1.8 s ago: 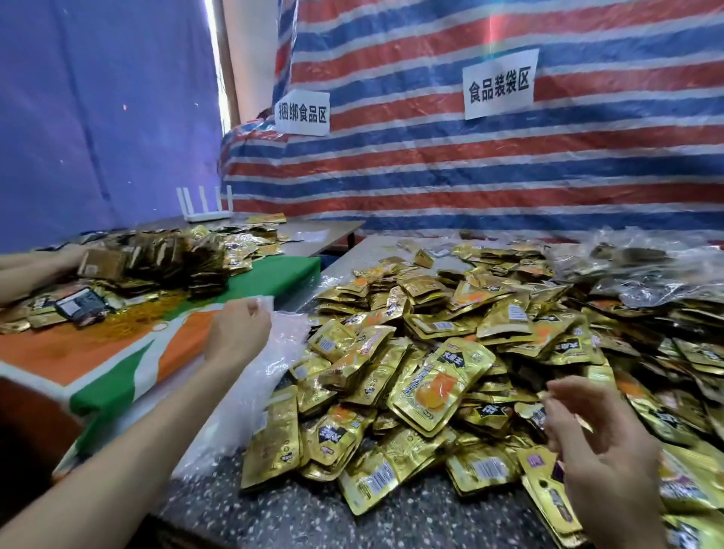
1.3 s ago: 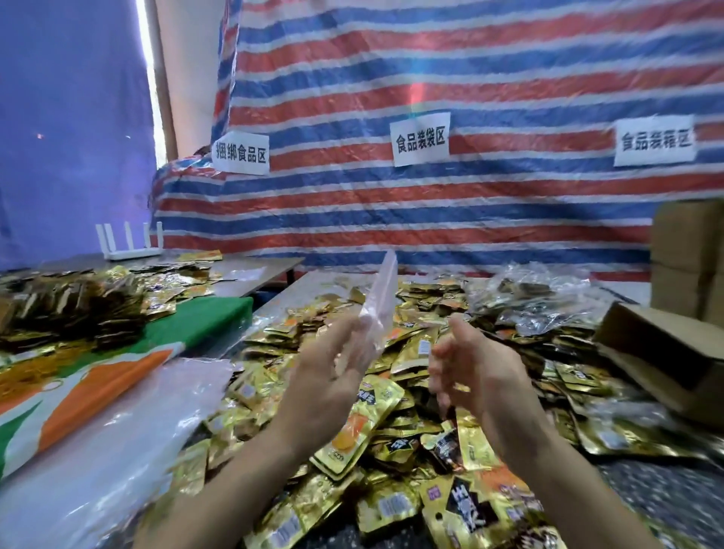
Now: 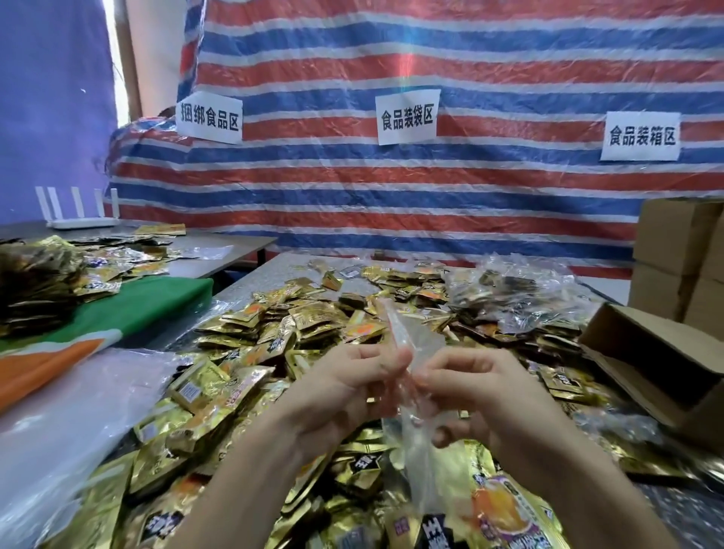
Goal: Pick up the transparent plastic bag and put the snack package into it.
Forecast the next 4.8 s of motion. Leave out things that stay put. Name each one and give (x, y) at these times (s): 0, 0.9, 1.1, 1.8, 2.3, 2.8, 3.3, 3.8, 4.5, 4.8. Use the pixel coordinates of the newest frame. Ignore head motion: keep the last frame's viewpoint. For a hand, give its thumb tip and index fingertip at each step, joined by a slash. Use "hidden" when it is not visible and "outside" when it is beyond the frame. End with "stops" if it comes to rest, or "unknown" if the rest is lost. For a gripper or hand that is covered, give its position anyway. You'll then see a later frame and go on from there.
transparent zip plastic bag: (416, 419) outside outside (363, 454) (318, 490) (277, 505) outside outside (379, 514) (366, 494)
bundle of gold snack packets: (290, 463) (290, 463) (290, 463) (290, 463) (290, 463) (290, 463) (414, 385) (428, 281) (385, 520) outside
left hand: (423, 359)/(418, 381) (396, 467)/(361, 463) (418, 463)/(358, 406) (338, 370)/(323, 389) (275, 399)/(281, 376) (211, 441)/(245, 434) (276, 418)/(297, 421) (390, 438)/(399, 397) (333, 372)/(374, 347) (316, 350)/(365, 337)
right hand: (408, 385)/(411, 397) (368, 497)/(376, 348) (437, 388)/(414, 390) (410, 424)/(411, 422) (352, 417)/(355, 414) (333, 404)/(361, 419) (427, 336)/(452, 322) (479, 264)/(458, 240) (432, 410)/(412, 356) (454, 370)/(437, 328)

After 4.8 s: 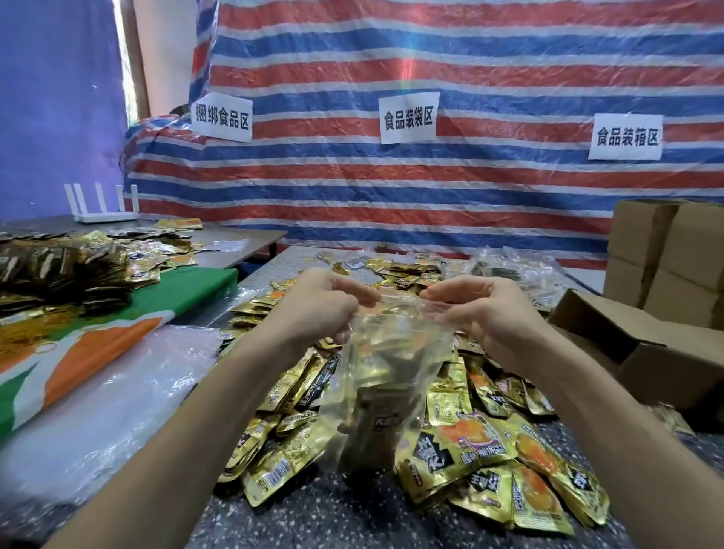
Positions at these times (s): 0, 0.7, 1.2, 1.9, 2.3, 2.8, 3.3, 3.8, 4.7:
transparent zip plastic bag: (385, 391) (373, 394) (368, 405) (381, 414) (379, 418) (380, 415) (400, 416) (392, 416) (376, 442)
bundle of gold snack packets: (379, 421) (362, 428) (363, 440) (370, 449) (363, 452) (363, 472) (413, 485) (383, 474) (332, 524)
bundle of gold snack packets: (455, 455) (436, 460) (442, 419) (462, 248) (405, 317) (384, 438) (412, 446) (393, 448) (382, 470)
left hand: (347, 317)/(380, 308) (341, 318)/(368, 308) (334, 331)/(360, 315) (349, 352)/(382, 322) (348, 345)/(374, 314) (340, 332)/(361, 309) (339, 335)/(347, 334) (337, 345)/(338, 340) (355, 338)/(353, 338)
right hand: (438, 329)/(427, 301) (436, 500)/(413, 427) (441, 408)/(437, 397) (468, 248)/(451, 239) (408, 317)/(404, 291) (421, 375)/(406, 338) (444, 341)/(438, 332) (439, 343)/(440, 344) (353, 346)/(356, 342)

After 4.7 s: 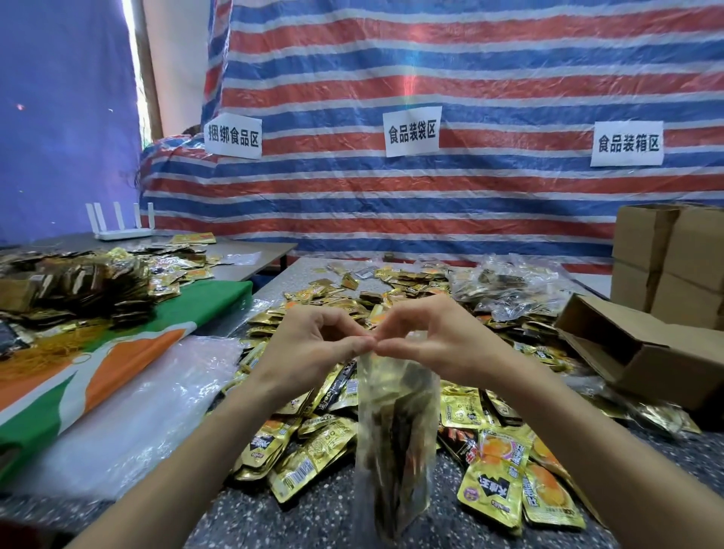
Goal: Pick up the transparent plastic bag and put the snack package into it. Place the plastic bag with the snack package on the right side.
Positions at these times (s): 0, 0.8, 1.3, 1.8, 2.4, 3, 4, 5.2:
transparent zip plastic bag: (396, 436) (411, 433) (402, 423) (396, 420) (372, 410) (316, 385) (675, 400) (667, 436)
bundle of gold snack packets: (385, 458) (400, 478) (395, 470) (395, 468) (390, 458) (315, 411) (714, 458) hidden
bundle of gold snack packets: (404, 455) (406, 472) (404, 465) (405, 464) (398, 453) (325, 405) (723, 453) hidden
left hand: (374, 341)/(372, 341) (397, 330)/(389, 334) (383, 330)/(381, 335) (364, 323)/(361, 327) (322, 314)/(323, 316) (327, 307)/(325, 311) (573, 296)/(582, 299) (319, 394)/(320, 380)
right hand: (372, 349)/(374, 345) (389, 336)/(399, 343) (408, 347)/(421, 358) (444, 357)/(436, 360) (496, 371)/(491, 382) (396, 394)/(412, 336) (691, 411)/(656, 411) (470, 371)/(474, 341)

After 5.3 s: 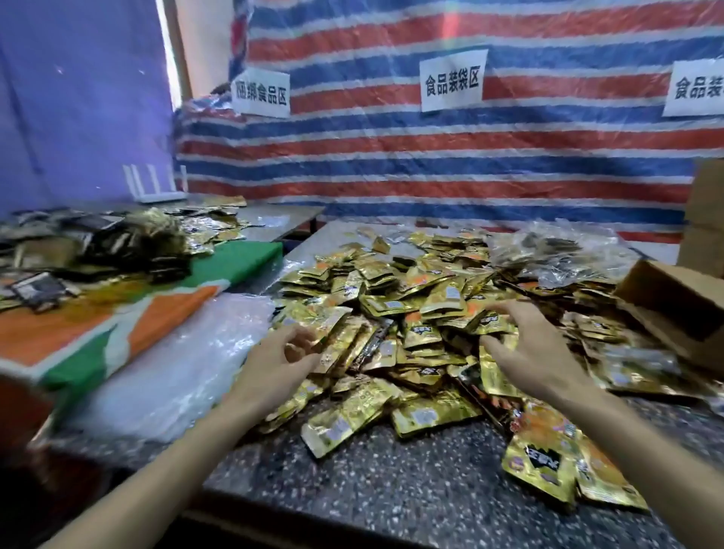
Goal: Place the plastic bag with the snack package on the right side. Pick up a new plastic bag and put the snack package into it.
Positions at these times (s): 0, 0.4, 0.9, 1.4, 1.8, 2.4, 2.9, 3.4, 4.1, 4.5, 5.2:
transparent zip plastic bag: (181, 368) (181, 368) (198, 360) (197, 354) (206, 349) (443, 374) (485, 403) (485, 422) (555, 433) (490, 389) (457, 355)
left hand: (319, 356)/(318, 342) (210, 352)/(203, 372) (225, 355)/(190, 369) (232, 349)/(207, 370) (215, 294)/(201, 304) (431, 372)/(467, 333) (507, 368)/(496, 331) (481, 359)/(488, 338) (527, 365)/(517, 364) (404, 339)/(406, 356) (393, 316)/(388, 326)
right hand: (479, 339)/(481, 307) (414, 355)/(412, 328) (414, 358)/(410, 338) (425, 364)/(420, 347) (434, 351)/(428, 335) (439, 325)/(436, 339) (505, 359)/(488, 362) (485, 350)/(494, 368) (486, 346)/(482, 371) (537, 343)/(556, 354) (528, 371)/(517, 363)

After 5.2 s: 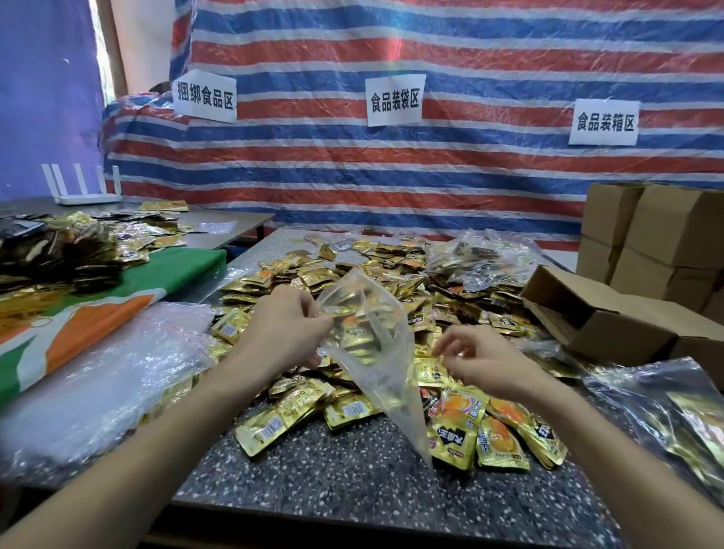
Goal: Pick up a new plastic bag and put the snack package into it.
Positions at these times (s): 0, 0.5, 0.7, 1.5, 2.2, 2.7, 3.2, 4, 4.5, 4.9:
transparent zip plastic bag: (376, 351) (377, 353) (372, 355) (403, 381) (394, 379) (401, 384) (397, 375) (387, 376) (417, 381) (403, 384)
bundle of gold snack packets: (456, 424) (444, 424) (452, 395) (427, 294) (381, 384) (392, 414) (390, 410) (386, 410) (409, 413) (400, 414)
bundle of gold snack packets: (428, 364) (428, 364) (428, 364) (428, 364) (428, 364) (428, 364) (428, 364) (479, 334) (454, 243) (420, 335)
left hand: (323, 319)/(318, 328) (331, 313)/(322, 326) (328, 311)/(319, 323) (345, 329)/(340, 344) (360, 283)/(353, 325) (388, 299)/(386, 284) (376, 286)/(376, 299) (358, 314)/(382, 313) (374, 321)/(396, 311) (374, 319)/(386, 293)
right hand: (440, 363)/(431, 357) (456, 441)/(425, 408) (437, 397)/(425, 376) (410, 293)/(422, 295) (418, 293)/(414, 276) (408, 299)/(406, 290) (437, 345)/(447, 351) (464, 329)/(469, 319) (458, 252)/(457, 226) (416, 334)/(414, 308)

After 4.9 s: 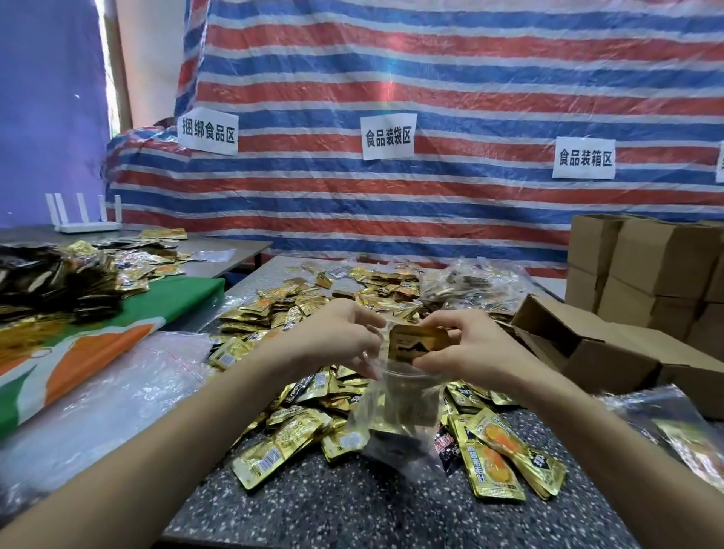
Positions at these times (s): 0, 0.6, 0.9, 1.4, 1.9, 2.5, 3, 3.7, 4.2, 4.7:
transparent zip plastic bag: (398, 413) (389, 394) (400, 391) (404, 400) (401, 407) (395, 410) (399, 409) (407, 408) (402, 410) (409, 410)
bundle of gold snack packets: (396, 444) (389, 433) (408, 428) (406, 439) (404, 444) (400, 446) (403, 445) (408, 444) stops
bundle of gold snack packets: (413, 368) (405, 411) (422, 407) (426, 421) (421, 424) (416, 425) (420, 423) (436, 420) (433, 424) (442, 423)
left hand: (371, 350)/(382, 324) (375, 330)/(380, 320) (356, 350)/(382, 312) (350, 341)/(355, 340) (368, 336)/(370, 330) (358, 336)/(355, 335) (359, 331)/(354, 333) (377, 337)/(366, 331) (372, 337)/(362, 358) (378, 335)/(372, 356)
right hand: (410, 365)/(408, 339) (429, 381)/(405, 330) (451, 336)/(445, 310) (466, 345)/(457, 342) (367, 335)/(373, 312) (355, 336)/(355, 338) (356, 326)/(361, 336) (412, 335)/(416, 341) (418, 347)/(419, 349) (457, 348)/(456, 353)

